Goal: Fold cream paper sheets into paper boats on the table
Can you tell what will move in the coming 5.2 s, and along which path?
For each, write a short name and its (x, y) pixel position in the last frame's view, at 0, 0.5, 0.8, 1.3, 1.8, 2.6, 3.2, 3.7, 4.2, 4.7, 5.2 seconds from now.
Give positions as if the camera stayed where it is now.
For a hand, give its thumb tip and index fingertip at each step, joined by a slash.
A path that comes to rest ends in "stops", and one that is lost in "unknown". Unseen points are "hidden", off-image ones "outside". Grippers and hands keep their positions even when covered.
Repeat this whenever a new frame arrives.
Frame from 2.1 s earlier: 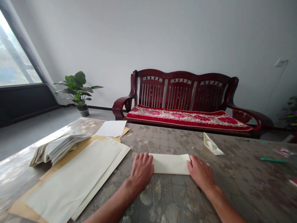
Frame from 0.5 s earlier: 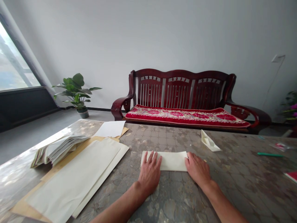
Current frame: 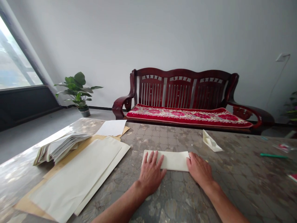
left hand: (165, 170)/(164, 156) (165, 170)/(163, 156) (163, 166)/(164, 156) (162, 165)/(163, 155) (162, 165)/(163, 154) (158, 166)/(162, 154) (154, 162)/(152, 151) (167, 159)/(164, 147) (166, 160)/(164, 149) (153, 156)/(153, 146) (161, 161)/(163, 148)
right hand: (189, 158)/(190, 159) (190, 158)/(190, 160) (190, 158)/(191, 160) (193, 157)/(192, 152) (197, 160)/(192, 153) (158, 156)/(161, 146) (176, 163)/(177, 151) (183, 162)/(183, 151) (184, 163)/(183, 152) (187, 161)/(186, 152) (187, 163)/(186, 158)

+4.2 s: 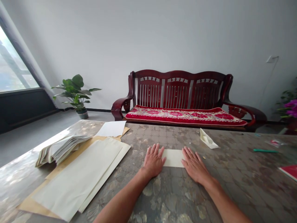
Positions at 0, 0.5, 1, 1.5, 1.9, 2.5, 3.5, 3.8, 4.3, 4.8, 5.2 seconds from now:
folded cream paper sheet: (170, 158) (169, 157) (170, 156) (169, 157) (169, 156) (167, 156) (157, 163) (157, 162) (172, 163) (171, 151) (173, 151)
left hand: (165, 158)/(163, 148) (153, 154)/(153, 145) (161, 159)/(163, 147) (160, 159)/(163, 150) (161, 159)/(165, 154) (159, 159)/(165, 146) (156, 152)/(153, 151) (153, 150)/(152, 149) (156, 159)/(161, 160) (157, 156)/(154, 162) (160, 155)/(156, 160)
right hand: (183, 160)/(182, 150) (186, 159)/(185, 149) (185, 160)/(185, 155) (186, 159)/(182, 151) (186, 159)/(182, 151) (185, 159)/(182, 161) (176, 165)/(170, 150) (172, 164)/(167, 154) (184, 163)/(178, 159) (184, 156)/(185, 161) (186, 156)/(188, 159)

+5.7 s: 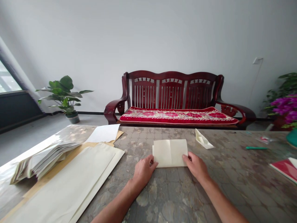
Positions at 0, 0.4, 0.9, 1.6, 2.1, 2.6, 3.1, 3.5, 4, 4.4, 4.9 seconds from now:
left hand: (155, 163)/(153, 166) (154, 163)/(153, 155) (154, 164)/(153, 156) (153, 163)/(153, 155) (157, 164)/(165, 160) (170, 185)/(172, 169) (171, 186)/(171, 168) (165, 187)/(166, 168) (153, 185)/(156, 168) (162, 177)/(165, 160) (166, 167)/(170, 159)
right hand: (184, 156)/(186, 161) (185, 157)/(186, 162) (186, 159)/(186, 162) (186, 158)/(185, 161) (185, 158)/(185, 154) (185, 158)/(183, 157) (173, 161)/(171, 155) (180, 162)/(180, 152) (191, 159)/(189, 152) (183, 169)/(176, 159) (181, 163)/(176, 160)

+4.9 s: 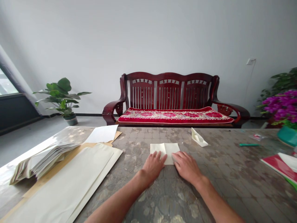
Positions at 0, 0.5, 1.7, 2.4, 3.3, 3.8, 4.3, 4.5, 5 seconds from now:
folded cream paper sheet: (166, 154) (166, 155) (164, 161) (164, 164) (161, 155) stops
left hand: (163, 165)/(167, 157) (162, 163)/(167, 160) (156, 157)/(160, 158) (152, 170)/(157, 168) (151, 162)/(149, 166) (151, 162)/(148, 167) (149, 162)/(147, 163) (151, 162)/(154, 159) (152, 163)/(154, 160)
right hand: (178, 160)/(173, 158) (182, 163)/(172, 160) (175, 159)/(167, 154) (175, 164)/(170, 164) (171, 158)/(174, 162) (171, 158)/(174, 161) (171, 158)/(174, 161) (172, 158)/(174, 160) (167, 165)/(159, 163)

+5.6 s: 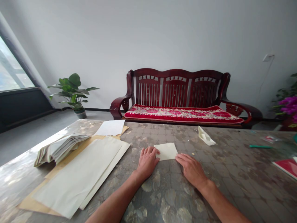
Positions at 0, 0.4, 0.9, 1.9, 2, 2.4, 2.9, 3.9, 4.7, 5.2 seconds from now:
folded cream paper sheet: (166, 152) (166, 152) (166, 149) (163, 150) (163, 153) (164, 153) (162, 150) (160, 149) stops
left hand: (157, 158)/(159, 155) (156, 159)/(154, 151) (155, 156)/(155, 155) (163, 165)/(163, 168) (162, 167)/(161, 170) (154, 165)/(160, 164) (152, 160)/(157, 162) (153, 158)/(154, 161) (154, 156)/(153, 160) (154, 156)/(153, 158)
right hand: (185, 163)/(174, 158) (182, 154)/(179, 147) (175, 155)/(173, 144) (175, 157)/(170, 155) (175, 159)/(172, 162) (170, 166)/(168, 166) (170, 157)/(172, 161) (165, 156)/(169, 159) (165, 155)/(168, 156) (165, 154)/(168, 156)

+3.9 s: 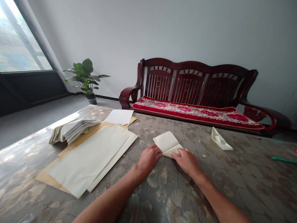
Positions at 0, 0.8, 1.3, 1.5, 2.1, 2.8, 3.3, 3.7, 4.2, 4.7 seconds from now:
left hand: (161, 153)/(162, 157) (162, 151)/(161, 156) (162, 151)/(160, 153) (161, 151)/(160, 153) (165, 156)/(165, 155) (168, 163)/(169, 163) (171, 166)/(172, 160) (170, 166)/(173, 159) (168, 165)/(175, 162) (151, 158)/(165, 154)
right hand: (173, 153)/(177, 157) (173, 152)/(176, 154) (173, 151)/(176, 153) (173, 151)/(176, 153) (173, 150)/(176, 150) (177, 146)/(182, 146) (177, 148)/(181, 146) (179, 146)/(185, 141) (175, 154)/(169, 155) (173, 158)/(171, 152)

